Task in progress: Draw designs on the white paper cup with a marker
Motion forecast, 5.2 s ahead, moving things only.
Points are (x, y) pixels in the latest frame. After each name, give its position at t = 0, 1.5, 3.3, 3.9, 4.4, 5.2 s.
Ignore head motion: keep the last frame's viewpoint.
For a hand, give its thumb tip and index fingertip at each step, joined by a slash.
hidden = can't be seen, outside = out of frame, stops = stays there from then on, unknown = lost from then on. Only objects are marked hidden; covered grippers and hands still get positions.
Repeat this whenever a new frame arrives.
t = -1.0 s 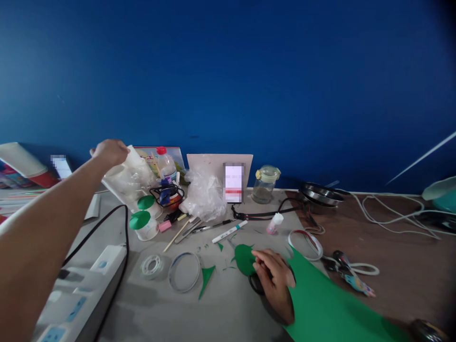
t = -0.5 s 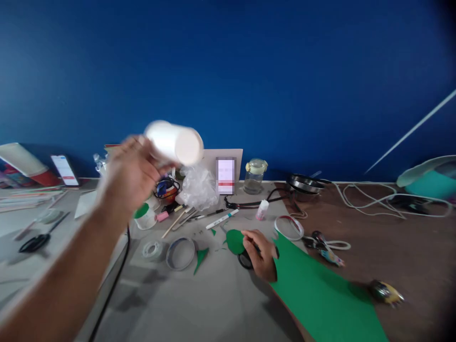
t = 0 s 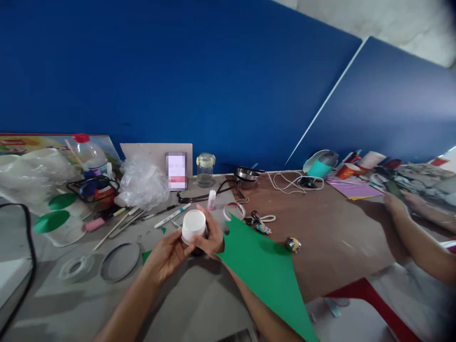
white paper cup: (194, 227) (154, 232) hidden (138, 236) (144, 244) (153, 252)
white marker with teal tip: (168, 219) hidden (167, 232) (153, 225) (162, 230) (200, 218)
small white marker cap: hidden hidden hidden (165, 257) (190, 223) hidden
left hand: (184, 227)/(185, 225) (142, 215)/(165, 218) unknown
right hand: (188, 239)/(194, 206) (180, 214)/(171, 210) (168, 234)/(176, 242) (152, 262)/(164, 270) (191, 226)/(190, 228) (201, 210)/(205, 218)

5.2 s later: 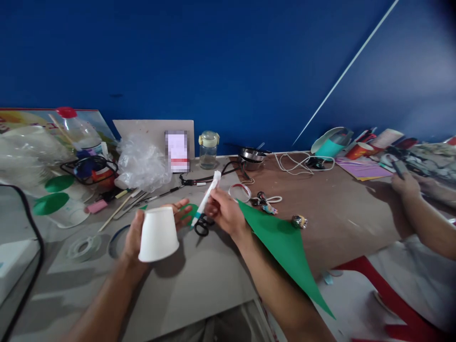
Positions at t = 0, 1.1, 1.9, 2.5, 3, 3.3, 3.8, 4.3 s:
white paper cup: (159, 234) (175, 217) (175, 219) (175, 219) (174, 219) (174, 219) (171, 216) (168, 217)
white marker with teal tip: (205, 199) (210, 207) (206, 219) (206, 226) (207, 225) (205, 224) (208, 219) (212, 213)
left hand: (143, 206)/(173, 209) (164, 200)/(182, 204) (160, 199)/(182, 205) (160, 199)/(182, 205) (160, 200)/(182, 205) (159, 200)/(183, 206) (152, 201)/(178, 201) (147, 197)/(175, 200)
right hand: (207, 192)/(211, 200) (207, 200)/(200, 204) (193, 216)/(190, 218) (191, 224)/(189, 230) (192, 223)/(190, 229) (190, 222)/(189, 227) (194, 216)/(194, 222) (199, 210)/(197, 214)

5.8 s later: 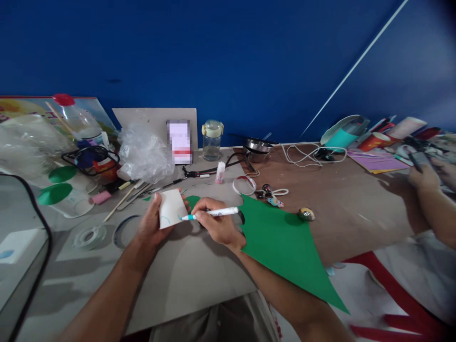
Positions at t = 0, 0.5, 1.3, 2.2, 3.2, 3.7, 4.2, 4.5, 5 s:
white paper cup: (172, 208) (172, 209) (171, 210) (173, 213) (192, 214) (179, 204) stops
white marker with teal tip: (210, 214) (209, 214) (212, 209) hidden (210, 202) (219, 207) stops
left hand: (161, 190)/(179, 191) (162, 190)/(179, 191) (160, 191)/(179, 191) (156, 194)/(179, 189) (190, 212)/(197, 200) (175, 200)/(180, 193) stops

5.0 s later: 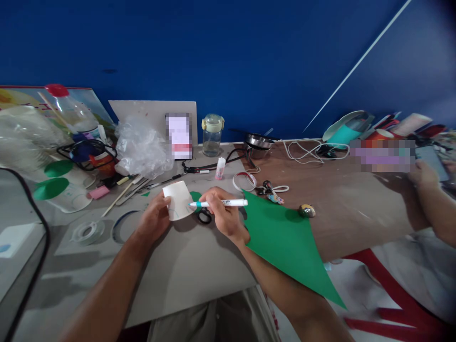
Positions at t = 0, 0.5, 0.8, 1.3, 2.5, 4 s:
white marker with teal tip: (219, 203) (219, 200) (219, 199) (221, 185) hidden (216, 201)
left hand: (174, 197)/(179, 187) (171, 196)/(182, 189) (161, 195)/(175, 183) (159, 199)/(180, 188) (171, 195)/(179, 187) (168, 194)/(175, 185)
right hand: (207, 193)/(202, 208) (208, 189)/(202, 203) (208, 188)/(203, 202) (216, 181)/(208, 171) unknown

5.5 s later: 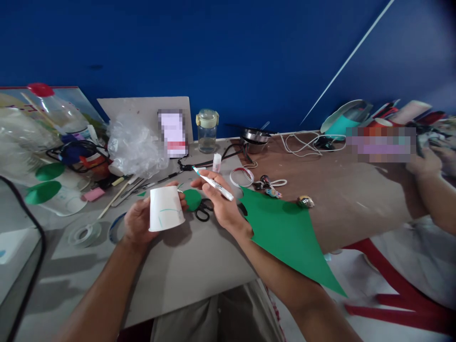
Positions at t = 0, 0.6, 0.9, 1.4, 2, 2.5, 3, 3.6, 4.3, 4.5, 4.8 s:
white paper cup: (165, 208) (177, 207) (177, 207) (178, 207) (178, 207) (175, 206) (175, 206) (176, 206) (183, 217) (186, 217) (192, 207)
white marker with teal tip: (214, 184) (214, 190) (214, 192) (212, 195) (213, 193) (215, 192) (215, 192) (212, 193) (204, 192) (204, 193) (211, 192)
left hand: (153, 198)/(175, 182) (167, 202)/(179, 187) (167, 201)/(178, 186) (168, 202)/(179, 187) (168, 202)/(179, 185) (163, 201)/(176, 184) (164, 200)/(176, 182) (165, 201)/(176, 184) (172, 207)/(186, 186) (175, 206)/(188, 187) (188, 214)/(197, 191)
right hand: (204, 183)/(199, 175) (203, 187)/(195, 186) (202, 191)/(195, 192) (199, 193)/(192, 194) (201, 191)/(194, 194) (202, 189)/(197, 195) (202, 190)/(197, 195) (201, 190)/(195, 195) (188, 194)/(184, 186) (187, 198)/(187, 186) (187, 194)/(195, 178)

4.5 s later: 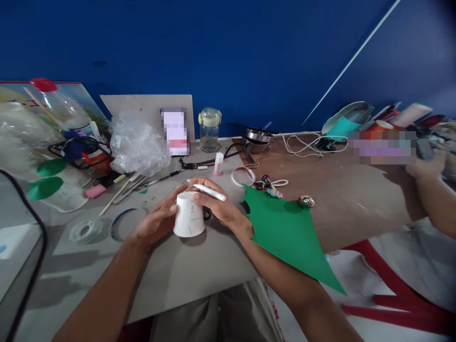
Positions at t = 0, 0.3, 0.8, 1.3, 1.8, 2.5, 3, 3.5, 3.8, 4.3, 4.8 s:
white paper cup: (189, 215) (195, 205) (180, 196) (181, 197) (182, 198) (178, 197) (180, 198) (181, 203) (189, 214) (197, 201) (185, 193)
white marker with teal tip: (207, 191) (214, 190) (220, 188) (217, 194) (218, 193) (215, 197) (220, 192) (217, 187) (207, 191) (213, 189) (222, 189)
left hand: (178, 204)/(191, 185) (191, 212)/(199, 189) (175, 200)/(184, 186) (174, 202)/(184, 192) (175, 202)/(186, 191) (171, 201)/(182, 190) (172, 202)/(185, 191) (172, 207)/(189, 196) (179, 217)/(197, 209) (199, 212)/(199, 193) (185, 201)/(189, 186)
right hand: (190, 196)/(190, 184) (190, 192)/(198, 177) (218, 179)/(200, 179) (207, 187)/(195, 190) (207, 186)/(198, 189) (205, 191)/(196, 195) (210, 185)/(199, 190) (206, 181)/(198, 169) (192, 196)/(187, 185) (189, 193)/(201, 174) (224, 179)/(201, 182)

